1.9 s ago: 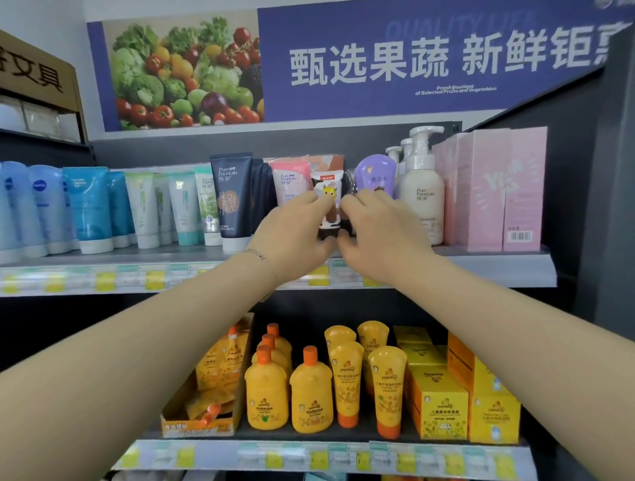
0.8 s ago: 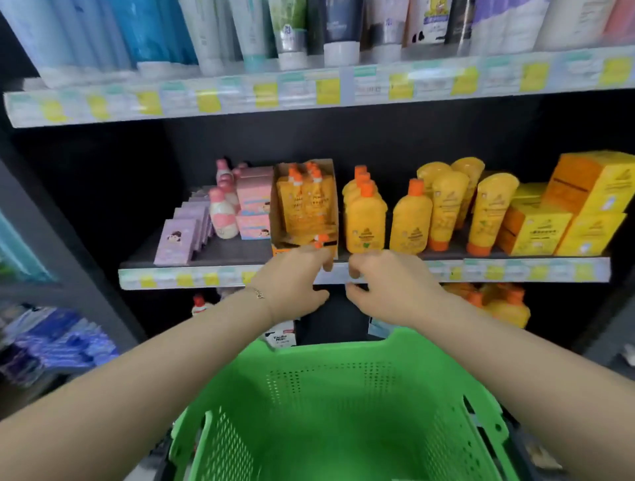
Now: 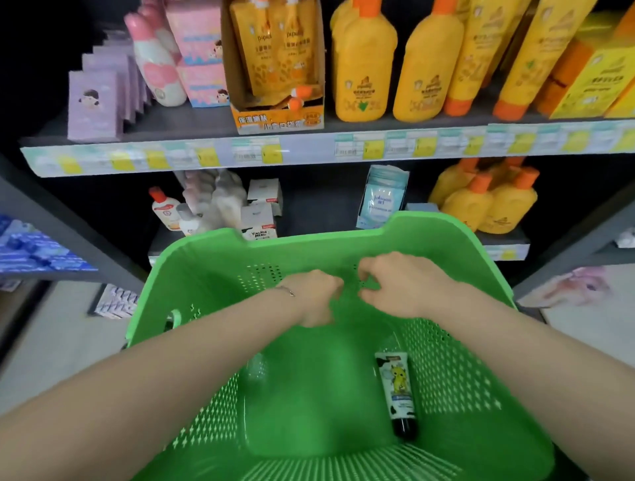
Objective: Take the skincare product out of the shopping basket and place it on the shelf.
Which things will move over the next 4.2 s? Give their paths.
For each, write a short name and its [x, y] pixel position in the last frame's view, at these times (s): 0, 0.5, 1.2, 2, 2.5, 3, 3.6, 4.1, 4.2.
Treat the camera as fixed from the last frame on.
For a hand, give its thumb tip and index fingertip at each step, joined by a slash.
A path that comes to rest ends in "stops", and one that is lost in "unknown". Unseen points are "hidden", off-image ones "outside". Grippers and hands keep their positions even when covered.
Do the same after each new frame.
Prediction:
white tube with yellow cartoon cow and black cap: [398, 393] [398, 393] [398, 384] [344, 317] [305, 285] [320, 158] outside outside hidden
left hand: [334, 314]/[340, 290] [373, 347]/[361, 340] [401, 380]/[386, 357] [349, 313]/[355, 289] [315, 271]/[321, 241] [328, 164]/[316, 106] [422, 0]/outside outside outside
right hand: [356, 284]/[356, 268] [349, 296]/[358, 282] [352, 289]/[360, 273] [341, 290]/[340, 263] [336, 292]/[336, 260] [325, 184]/[332, 156] outside outside outside

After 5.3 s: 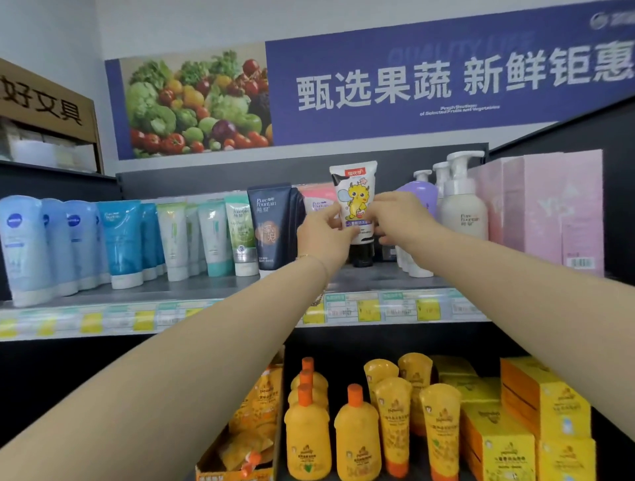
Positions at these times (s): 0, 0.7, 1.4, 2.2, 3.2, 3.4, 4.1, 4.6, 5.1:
white tube with yellow cartoon cow and black cap: [357, 211] [366, 228] [363, 228] [361, 230] [369, 235] stops
left hand: [358, 226]/[354, 206] [364, 260]/[350, 218] [367, 253]/[355, 228] [349, 247]/[349, 238] [136, 300]/[143, 276] [121, 301]/[127, 281] [11, 294]/outside [50, 284]/[38, 260] [55, 283]/[57, 255]
right hand: [361, 215]/[364, 219] [361, 229]/[360, 232] [360, 231]/[360, 240] [350, 218]/[356, 224] [146, 268]/[157, 258] [141, 274]/[149, 262] [49, 270]/[75, 262] [30, 263]/[49, 262] [39, 263]/[70, 259]

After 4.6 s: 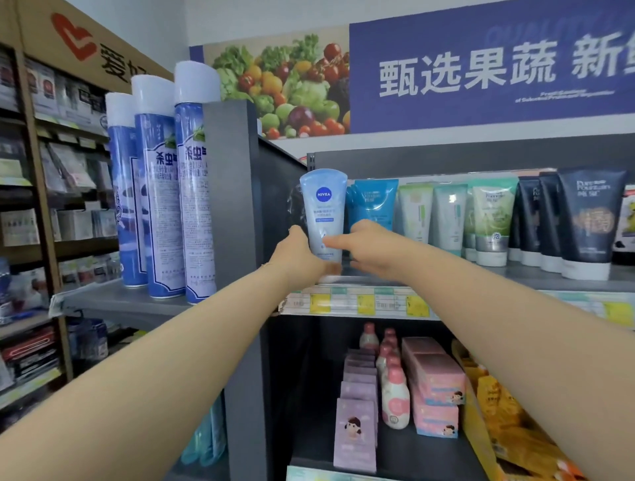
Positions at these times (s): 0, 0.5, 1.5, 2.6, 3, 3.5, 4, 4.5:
left hand: [343, 261]/[316, 235] [343, 260]/[324, 232] [338, 267]/[324, 233] [384, 260]/[380, 244] [388, 256]/[380, 241] [386, 255]/[350, 214] [381, 257]/[349, 214] [378, 256]/[348, 215]
right hand: [321, 237]/[330, 238] [312, 238]/[320, 236] [303, 241]/[318, 231] [394, 253]/[401, 240] [418, 245]/[417, 231] [380, 243]/[374, 240] [370, 249]/[366, 240] [367, 247]/[365, 239]

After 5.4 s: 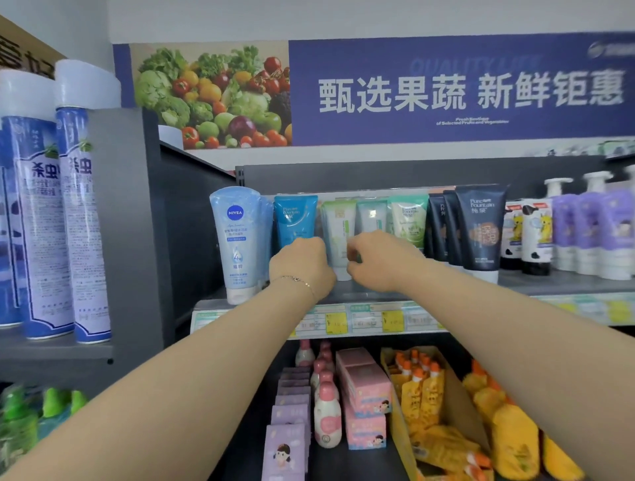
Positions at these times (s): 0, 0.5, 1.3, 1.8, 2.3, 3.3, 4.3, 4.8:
left hand: [319, 261]/[316, 255] [351, 268]/[345, 264] [344, 259]/[333, 247] [340, 255]/[332, 240] [339, 248]/[331, 241] [380, 254]/[374, 253] [378, 257]/[374, 255] [386, 254]/[383, 253]
right hand: [348, 259]/[350, 258] [390, 273]/[390, 272] [354, 262]/[350, 256] [352, 263]/[357, 258] [357, 254]/[357, 253] [394, 245]/[387, 251] [383, 250]/[371, 247] [410, 245]/[421, 250]

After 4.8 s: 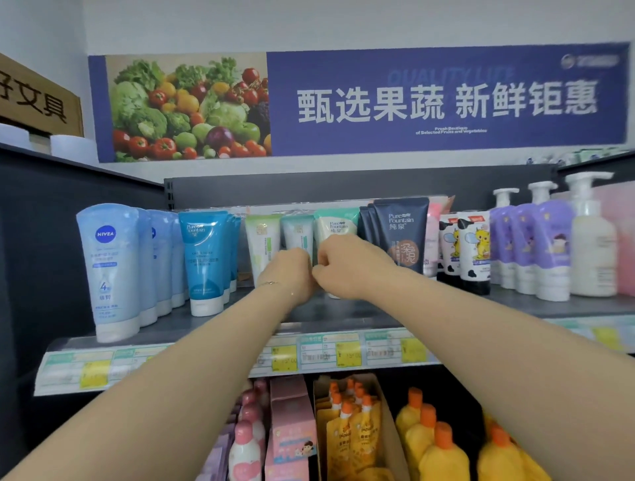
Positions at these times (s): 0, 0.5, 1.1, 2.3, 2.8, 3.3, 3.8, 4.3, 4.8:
left hand: [309, 275]/[308, 274] [395, 286]/[371, 277] [403, 294]/[391, 262] [408, 276]/[397, 286] [501, 277]/[490, 281] [555, 271]/[522, 267] [558, 262]/[531, 271] [555, 261]/[545, 259] [554, 261]/[543, 256]
right hand: [321, 267]/[331, 273] [431, 278]/[444, 278] [404, 282]/[389, 269] [451, 269]/[455, 275] [552, 271]/[564, 283] [595, 272]/[602, 282] [553, 266]/[556, 271] [541, 270]/[537, 270] [545, 269]/[550, 271]

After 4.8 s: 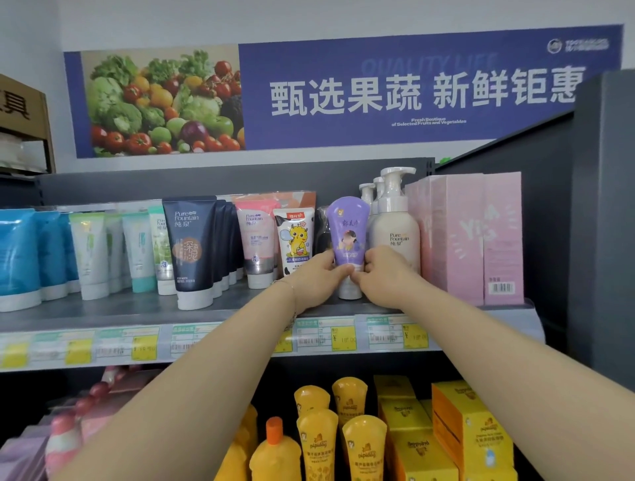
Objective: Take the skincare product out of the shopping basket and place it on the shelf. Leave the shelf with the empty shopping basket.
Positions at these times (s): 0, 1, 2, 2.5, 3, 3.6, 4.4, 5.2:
left hand: [353, 261]/[356, 255] [290, 271]/[287, 271] [298, 278]/[291, 255] [279, 271]/[279, 260] [269, 270]/[267, 265] [183, 392]/[186, 369] outside unknown
right hand: [350, 268]/[355, 270] [302, 267]/[301, 273] [300, 275]/[289, 272] [294, 266]/[295, 263] [295, 268]/[295, 265] [195, 385]/[208, 366] outside unknown

